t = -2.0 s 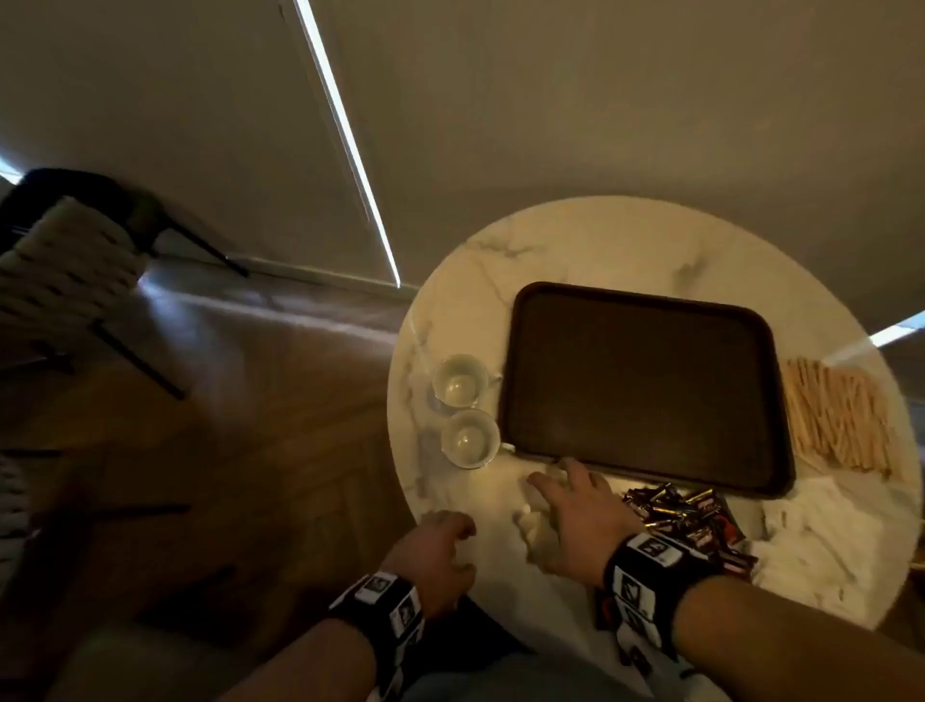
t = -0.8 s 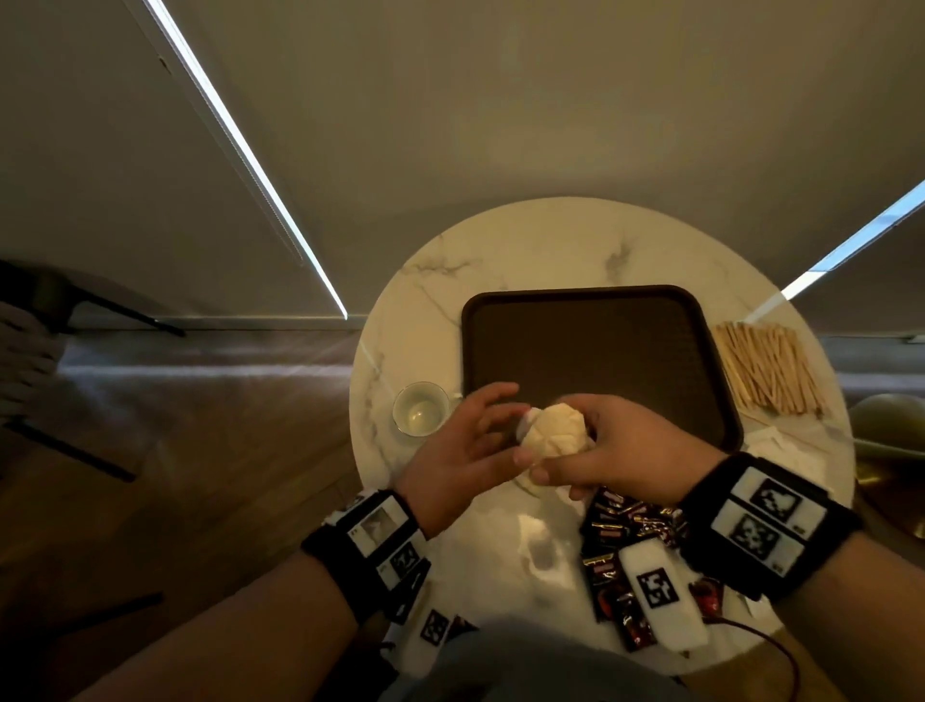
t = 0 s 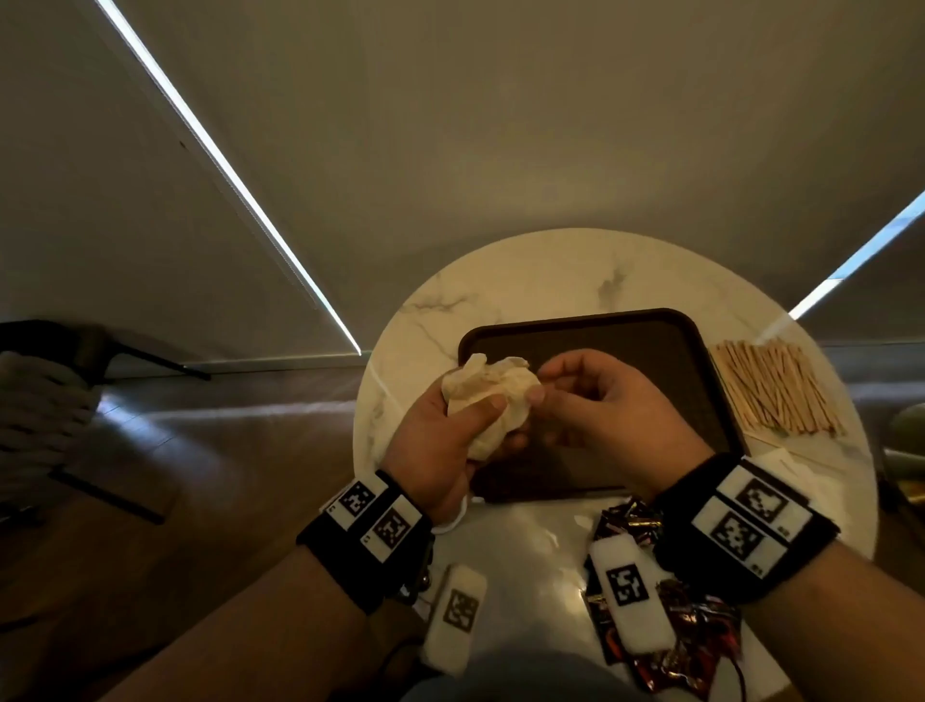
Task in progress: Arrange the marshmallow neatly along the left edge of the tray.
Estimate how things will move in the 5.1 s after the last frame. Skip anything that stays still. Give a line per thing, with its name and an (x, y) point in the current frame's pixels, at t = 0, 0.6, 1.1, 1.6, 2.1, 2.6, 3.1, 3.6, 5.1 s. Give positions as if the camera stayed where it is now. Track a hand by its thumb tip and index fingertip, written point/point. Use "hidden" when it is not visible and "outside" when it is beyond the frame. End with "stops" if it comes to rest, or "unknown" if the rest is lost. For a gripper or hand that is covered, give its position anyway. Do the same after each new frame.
bunch of white marshmallows: (488, 397) (423, 344) (416, 334) (387, 351) (384, 354) (388, 360) (416, 325) (402, 317) (407, 326)
white marshmallow: hidden (475, 314) (522, 336) (480, 347) (477, 352) (476, 344) (450, 317) stops
white marshmallow: hidden hidden hidden hidden hidden hidden hidden (464, 317) (466, 342)
left hand: (496, 395)/(492, 366) (438, 346)/(440, 319) (430, 330)/(431, 317) (396, 341)/(397, 337) (396, 352)/(393, 341) (391, 362)/(397, 341) (431, 326)/(436, 317) (422, 325)/(415, 301) (416, 329)/(417, 312)
right hand: (532, 397)/(536, 380) (487, 304)/(483, 304) (513, 342)/(513, 323) (478, 340)/(478, 340) (480, 350)/(486, 348) (479, 340)/(485, 340) (418, 330)/(439, 332) (470, 323)/(471, 317) (444, 322)/(452, 324)

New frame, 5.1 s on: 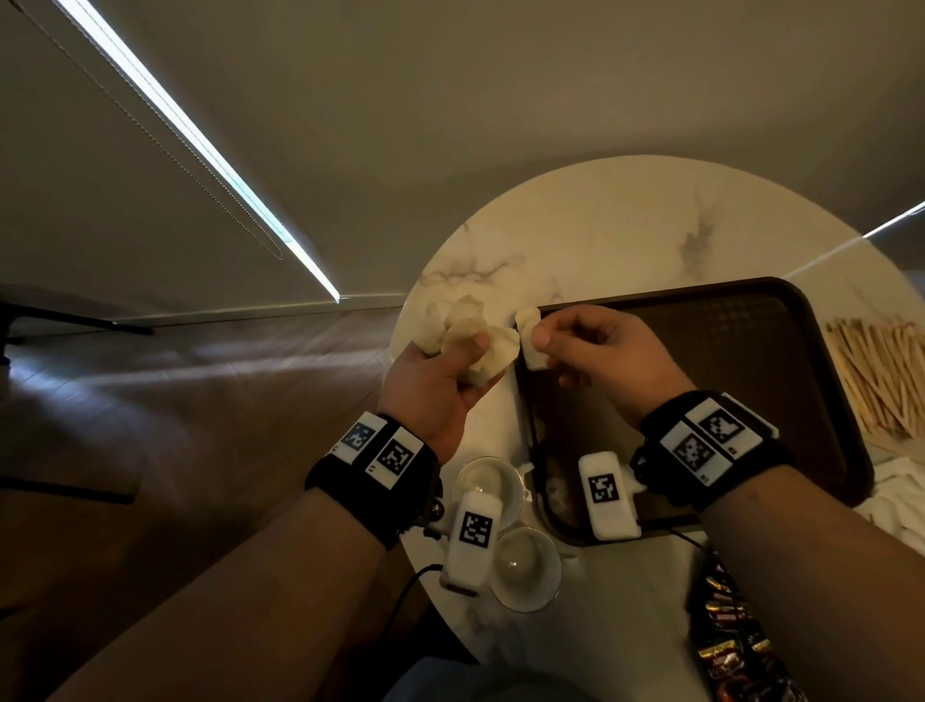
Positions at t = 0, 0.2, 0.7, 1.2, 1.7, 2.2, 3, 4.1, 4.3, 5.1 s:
bunch of white marshmallows: (467, 337) (494, 334) (460, 347) (440, 365) (449, 367) (499, 351) (458, 352) (451, 361) (450, 360) (496, 336)
white marshmallow: hidden hidden (570, 349) (532, 369) stops
white marshmallow: hidden hidden hidden hidden hidden hidden (568, 371) (542, 388) stops
left hand: (483, 344)/(479, 314) (505, 339)/(502, 310) (471, 343)/(475, 337) (444, 352)/(447, 345) (446, 355)/(462, 350) (529, 356)/(532, 349) (466, 355)/(473, 340) (458, 362)/(459, 347) (458, 361)/(461, 345) (515, 322)/(522, 327)
right hand: (532, 339)/(535, 336) (535, 351)/(547, 347) (577, 341)/(578, 335) (543, 357)/(548, 355) (556, 365)/(550, 355) (522, 351)/(527, 335) (571, 369)/(570, 350) (568, 370)/(567, 347) (562, 370)/(553, 347) (556, 384)/(552, 362)

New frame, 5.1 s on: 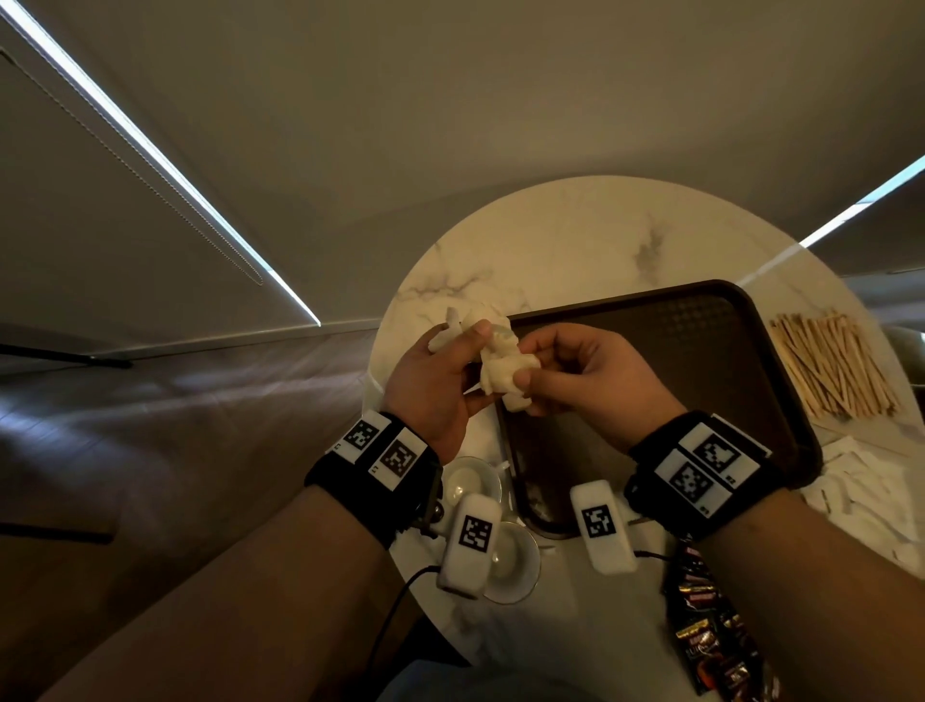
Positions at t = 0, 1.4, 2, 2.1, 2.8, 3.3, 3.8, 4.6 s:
bunch of white marshmallows: (465, 340) (438, 351) (438, 359) (442, 356) (491, 337) (471, 347) (450, 363) (484, 369)
white marshmallow: (507, 371) (528, 407) (518, 412) stops
white marshmallow: hidden hidden hidden hidden (525, 371) (558, 361) (521, 428) (523, 425)
left hand: (480, 326)/(489, 332) (442, 349)/(443, 338) (441, 356)/(439, 348) (447, 353)/(446, 345) (494, 341)/(500, 337) (478, 349)/(485, 348) (452, 364)/(460, 365) (480, 370)/(496, 368)
right hand: (520, 379)/(516, 360) (534, 395)/(532, 394) (528, 400)/(531, 386) (535, 388)/(534, 376) (542, 374)/(540, 368) (569, 356)/(568, 349) (525, 421)/(526, 418) (538, 370)/(531, 364)

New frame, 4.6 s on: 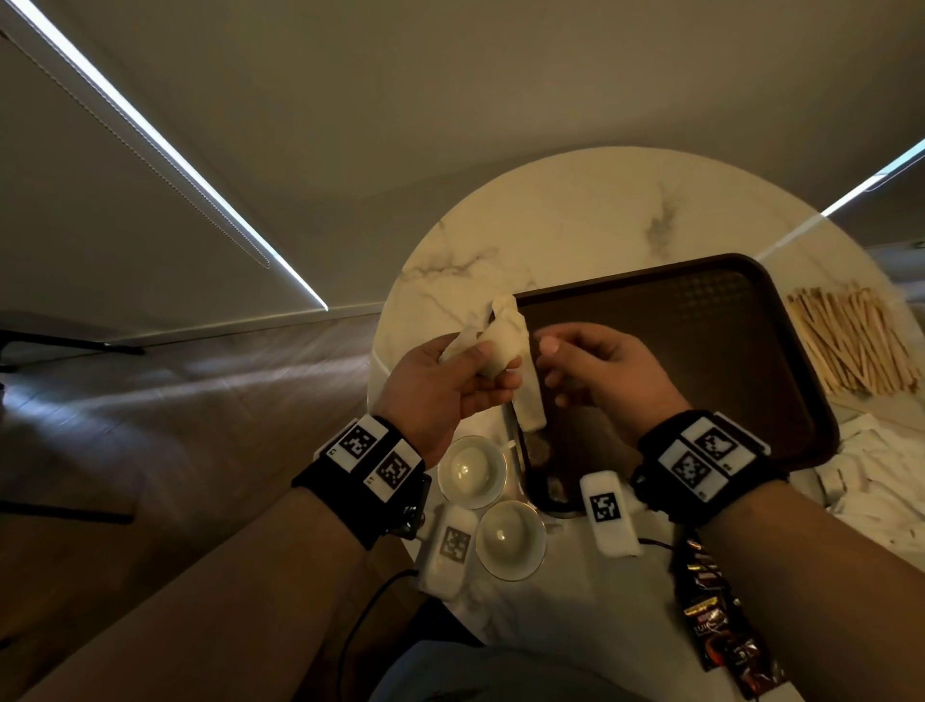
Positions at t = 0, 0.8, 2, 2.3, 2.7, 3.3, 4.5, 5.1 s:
white marshmallow: hidden (571, 363) (533, 426) stops
white marshmallow: hidden (446, 353) (460, 369) (485, 374) (559, 374) (538, 441) stops
left hand: (483, 347)/(500, 345) (467, 346)/(476, 349) (461, 369)/(472, 362) (486, 369)/(483, 363) (527, 356)/(521, 365) (505, 383)/(512, 380) (508, 393)/(511, 373) (502, 387)/(499, 347)
right hand: (543, 346)/(536, 340) (566, 368)/(561, 348) (545, 418)/(553, 408) (543, 390)/(548, 389) (571, 394)/(574, 390) (546, 443)/(553, 447) (554, 369)/(537, 352) (540, 348)/(525, 321)

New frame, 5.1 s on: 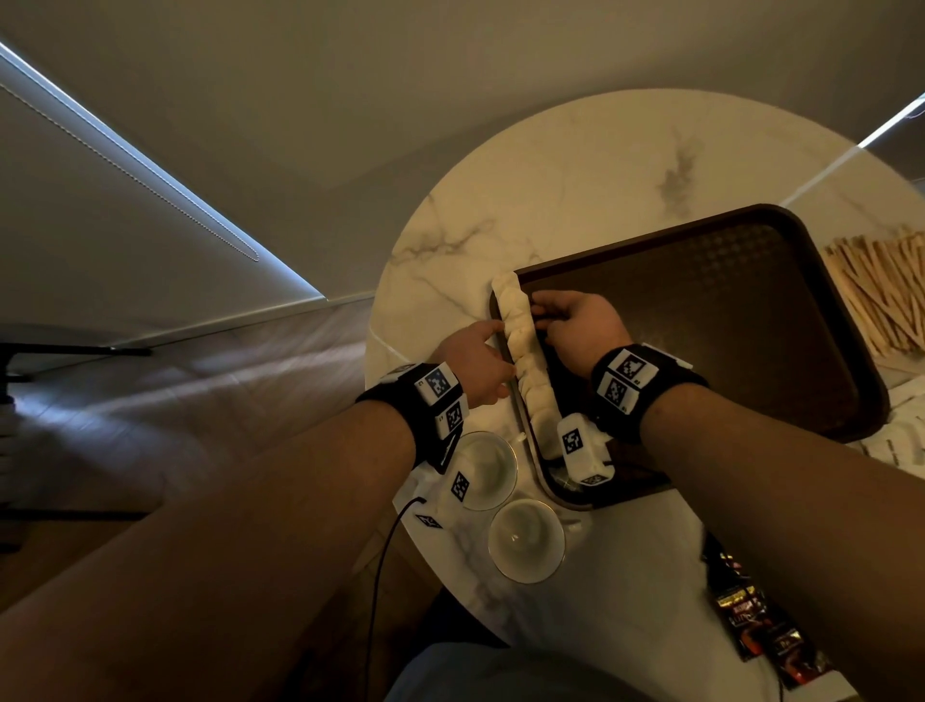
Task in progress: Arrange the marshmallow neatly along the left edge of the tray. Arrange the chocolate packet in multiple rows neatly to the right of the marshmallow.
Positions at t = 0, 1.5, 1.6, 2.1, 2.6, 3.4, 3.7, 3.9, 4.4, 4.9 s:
bunch of black and red chocolate packets: (749, 601) (802, 556) (788, 546) (769, 528) (771, 522) (730, 385) (550, 337) (516, 313) (485, 277) (455, 272)
black and red chocolate packet: hidden hidden hidden hidden hidden hidden hidden hidden (580, 314) (545, 284)
left hand: (511, 373)/(504, 329) (804, 636)/(718, 493) (786, 622)/(713, 516) (736, 590)/(712, 552) (803, 564)/(762, 497) (771, 425)/(780, 373) (581, 363)/(568, 320) (556, 354)/(556, 308) (554, 331)/(528, 284) (517, 300)/(500, 280)
right hand: (550, 326)/(532, 297) (833, 664)/(809, 605) (815, 644)/(794, 589) (779, 604)/(758, 580) (803, 569)/(772, 466) (754, 408)/(706, 371) (595, 355)/(638, 320) (575, 332)/(594, 302) (595, 259)/(598, 276) (554, 309)/(550, 299)

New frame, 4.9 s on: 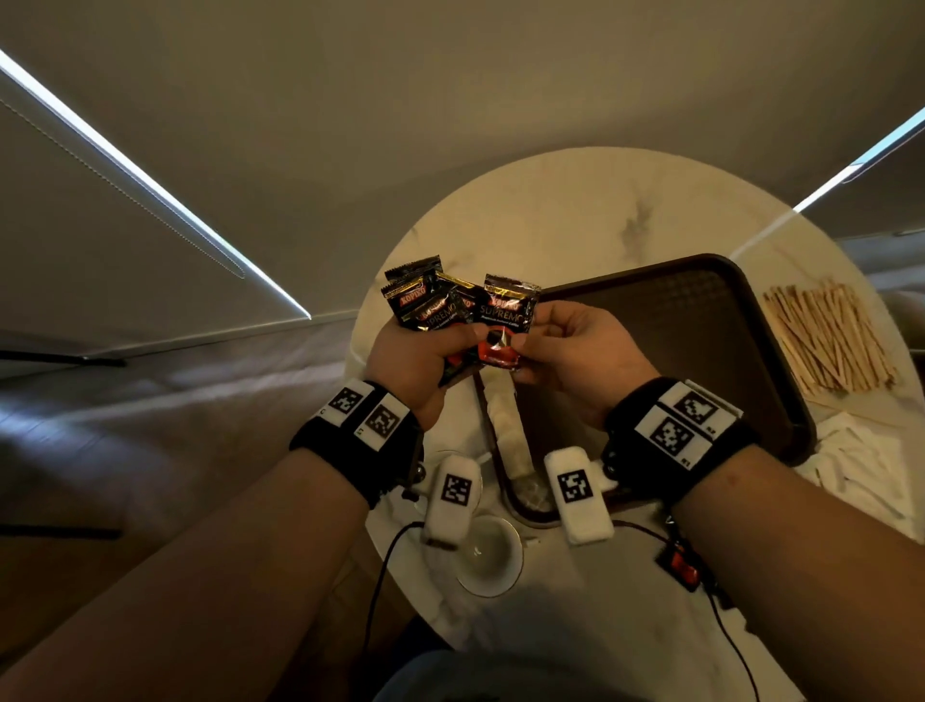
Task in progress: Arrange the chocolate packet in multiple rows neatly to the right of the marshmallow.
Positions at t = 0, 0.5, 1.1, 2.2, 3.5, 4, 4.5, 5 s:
bunch of black and red chocolate packets: (429, 304) (403, 310) (407, 321) (443, 307) (425, 299) (415, 311) (425, 314) (455, 303)
black and red chocolate packet: (504, 320) (515, 306) (507, 299) (505, 284) stops
black and red chocolate packet: hidden hidden hidden (499, 331) (550, 292) (517, 331) (514, 330) hidden
left hand: (483, 332)/(470, 313) (436, 324)/(432, 317) (434, 332)/(426, 322) (485, 328)/(475, 305) (453, 314)/(456, 311) (438, 327)/(434, 318) (441, 330)/(442, 328) (496, 319)/(483, 305)
right hand: (516, 341)/(513, 332) (532, 311)/(535, 303) (521, 302)/(529, 310) (515, 293)/(509, 290) (555, 300)/(548, 291) (531, 329)/(532, 320) (531, 327)/(535, 317) (509, 322)/(514, 311)

